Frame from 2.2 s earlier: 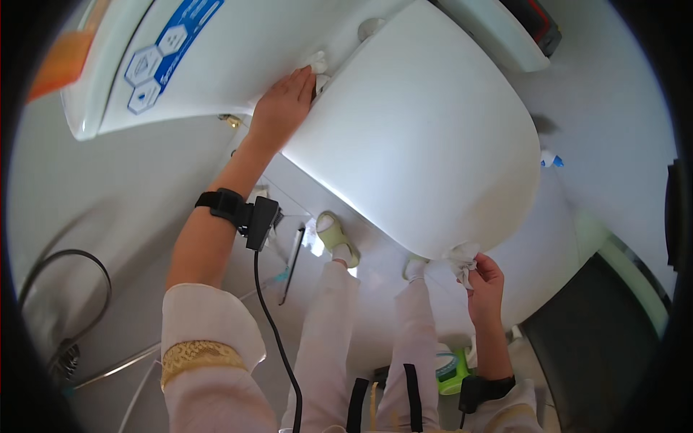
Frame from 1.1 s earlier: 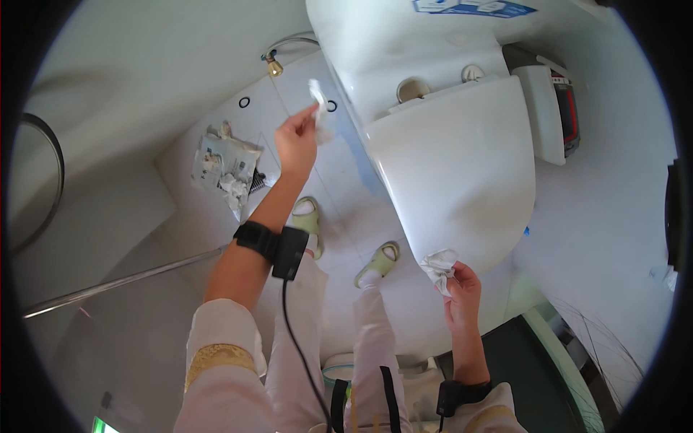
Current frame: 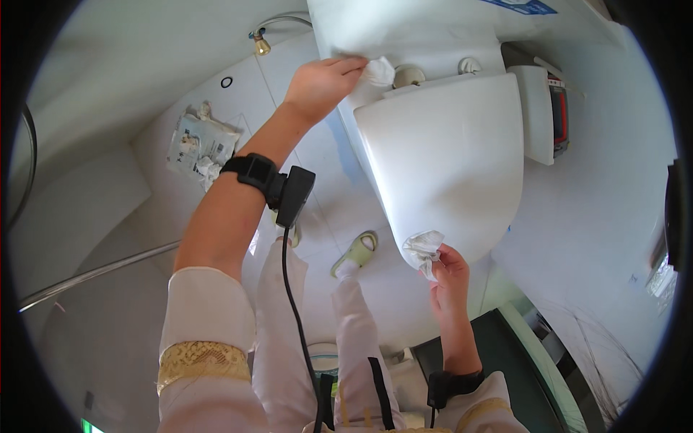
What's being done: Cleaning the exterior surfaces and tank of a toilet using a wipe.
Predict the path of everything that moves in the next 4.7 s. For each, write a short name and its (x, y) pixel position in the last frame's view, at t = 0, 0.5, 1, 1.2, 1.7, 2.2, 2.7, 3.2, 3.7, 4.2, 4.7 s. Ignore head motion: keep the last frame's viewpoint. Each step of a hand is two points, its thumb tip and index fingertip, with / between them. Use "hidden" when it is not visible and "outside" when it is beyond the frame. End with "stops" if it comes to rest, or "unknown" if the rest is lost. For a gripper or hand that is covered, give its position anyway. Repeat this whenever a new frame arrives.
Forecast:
white cleaning wipe: (378, 73) (305, 201) (283, 207) (275, 200) (274, 121) (409, 70) (363, 89) (469, 117) (414, 234) (408, 231) (376, 242)
crumpled white wipe: (423, 250) (406, 78) (359, 65) (379, 79) (347, 172) (360, 231) (392, 244) (383, 298) (390, 305) (398, 293) (392, 264)
left hand: (345, 80)/(359, 72) (299, 202)/(301, 194) (278, 205)/(277, 198) (270, 198)/(271, 191) (267, 124)/(262, 113) (371, 69)/(395, 66) (337, 108)/(358, 101) (432, 122)/(459, 116) (408, 249)/(421, 245) (379, 243)/(399, 234) (363, 257)/(378, 244)
right hand: (431, 261)/(431, 244) (411, 80)/(412, 82) (371, 68)/(373, 69) (382, 65)/(391, 67) (356, 174)/(350, 158) (374, 236)/(368, 217) (402, 251)/(398, 234) (391, 302)/(386, 290) (398, 307)/(393, 297) (406, 299)/(401, 286) (399, 272)/(398, 259)

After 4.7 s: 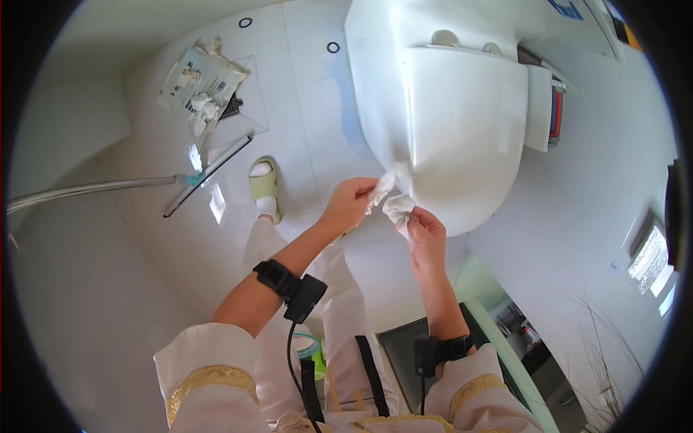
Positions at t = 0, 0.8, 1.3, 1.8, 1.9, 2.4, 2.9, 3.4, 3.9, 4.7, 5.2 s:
white cleaning wipe: (383, 187) (334, 160) (345, 113) outside outside (398, 4) (378, 95) (357, 61) outside (363, 21) (354, 8)
crumpled white wipe: (398, 211) (420, 158) hidden hidden hidden hidden (472, 80) hidden hidden hidden hidden
left hand: (368, 201)/(384, 190) (327, 157)/(335, 138) (346, 98)/(341, 98) outside outside (400, 21)/outside (379, 108)/(378, 88) (368, 81)/(360, 66) (362, 8)/outside (380, 35)/(382, 26) (368, 21)/(370, 13)
right hand: (406, 219)/(404, 206) (411, 154)/(412, 132) (430, 83)/(462, 70) (431, 90)/(460, 74) (434, 90)/(461, 75) (436, 92)/(465, 78) (435, 94)/(462, 79) (440, 96)/(465, 79) (444, 100)/(467, 82) (449, 101)/(472, 79) (442, 103)/(466, 83)

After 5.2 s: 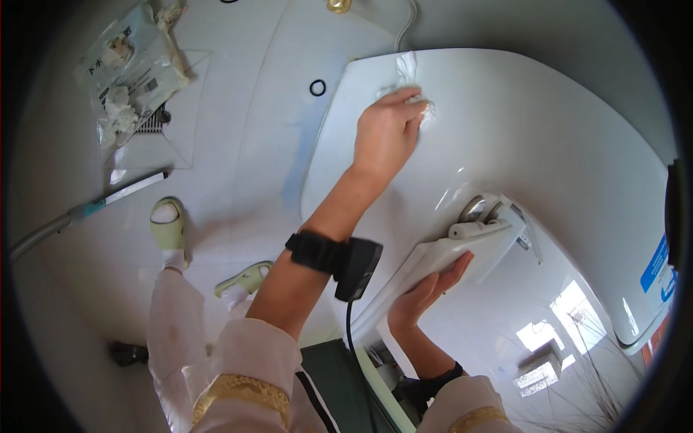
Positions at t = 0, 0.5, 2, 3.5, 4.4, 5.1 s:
white cleaning wipe: (409, 84) (484, 31) (482, 54) (494, 49) (413, 43) (319, 174)
left hand: (415, 116)/(425, 107) (486, 62)/(499, 55) (478, 59)/(475, 48) (521, 87)/(526, 71) (415, 61)/(420, 48) (324, 191)/(324, 177)
right hand: (436, 274)/(468, 255) (441, 276)/(473, 256) (437, 275)/(472, 257) (434, 275)/(470, 257) (448, 281)/(477, 259) (453, 272)/(480, 251)

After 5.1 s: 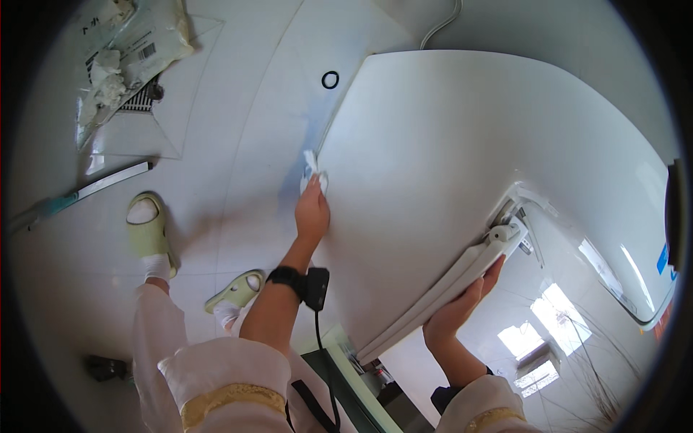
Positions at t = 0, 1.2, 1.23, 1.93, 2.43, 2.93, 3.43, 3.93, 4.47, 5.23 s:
white cleaning wipe: (313, 173) (356, 140) (362, 144) (386, 123) (365, 131) (392, 203) (324, 226) (303, 180) (310, 153) (314, 168)
left hand: (319, 193)/(318, 177) (363, 166)/(369, 144) (368, 167)/(375, 145) (380, 154)/(394, 133) (363, 159)/(373, 137) (389, 243)/(408, 217) (330, 247)/(333, 226) (310, 197)/(310, 180) (319, 180)/(321, 161) (315, 188)/(320, 170)

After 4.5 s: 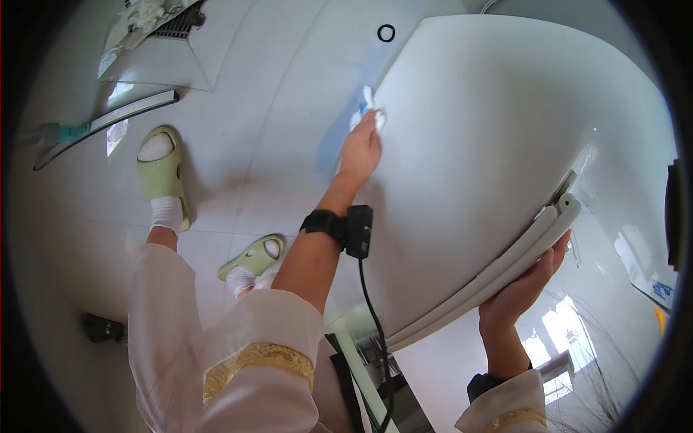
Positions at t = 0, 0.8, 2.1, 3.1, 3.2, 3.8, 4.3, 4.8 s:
white cleaning wipe: (367, 111) (369, 128) (386, 100) (359, 221) (379, 249) (415, 263) (427, 258) (430, 243)
left hand: (374, 140)/(377, 122) (367, 149)/(375, 131) (385, 123)/(394, 106) (364, 249)/(366, 221) (381, 281)/(387, 252) (407, 290)/(430, 267) (413, 285)/(442, 264) (413, 286)/(447, 267)
right hand: (556, 251)/(562, 224) (554, 257)/(563, 231) (551, 263)/(561, 239) (558, 239)/(567, 220) (558, 235)/(568, 218) (548, 226)/(569, 217) (544, 227)/(567, 218) (537, 228)/(566, 221)

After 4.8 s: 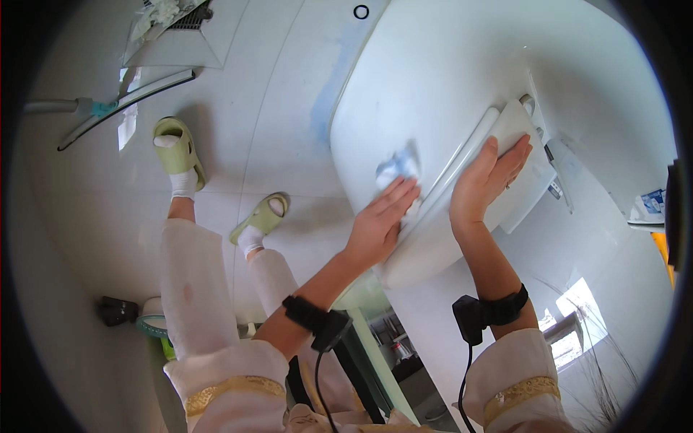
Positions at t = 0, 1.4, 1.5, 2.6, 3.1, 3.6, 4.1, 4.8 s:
white cleaning wipe: (398, 171) (379, 103) (371, 145) (363, 92) (405, 80) (335, 135) (369, 227) (351, 187)
crumpled white wipe: hidden hidden hidden hidden hidden hidden (497, 202) (448, 225)
left hand: (390, 215)/(415, 190) (376, 131)/(390, 103) (372, 176)/(383, 146) (366, 115)/(370, 90) (412, 119)/(419, 87) (340, 151)/(339, 133) (378, 254)/(375, 226) (359, 197)/(365, 186)
right hand: (491, 141)/(526, 139) (481, 137)/(521, 134) (485, 138)/(523, 136) (488, 153)/(525, 145) (495, 154)/(529, 145) (501, 149)/(526, 144) (487, 127)/(525, 128) (499, 127)/(531, 128)

